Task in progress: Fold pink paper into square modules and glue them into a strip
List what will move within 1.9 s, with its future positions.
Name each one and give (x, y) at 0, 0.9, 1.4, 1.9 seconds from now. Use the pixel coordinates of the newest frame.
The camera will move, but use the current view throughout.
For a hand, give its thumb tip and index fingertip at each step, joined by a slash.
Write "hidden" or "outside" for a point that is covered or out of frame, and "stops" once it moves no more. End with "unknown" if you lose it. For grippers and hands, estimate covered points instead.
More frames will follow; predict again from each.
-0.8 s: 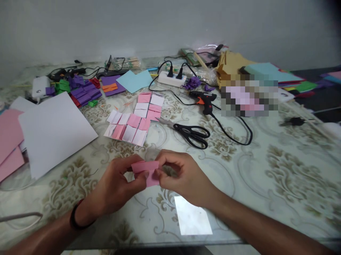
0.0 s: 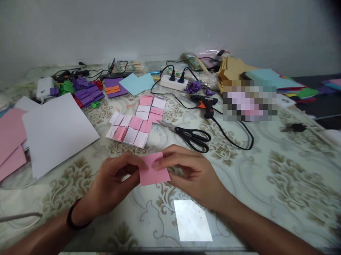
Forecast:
left hand: (145, 171)/(147, 171) (147, 170)/(137, 179) (140, 166)/(136, 168) (146, 170)/(142, 163)
right hand: (162, 171)/(153, 170) (153, 169)/(168, 176) (155, 166)/(167, 157) (151, 172)/(152, 157)

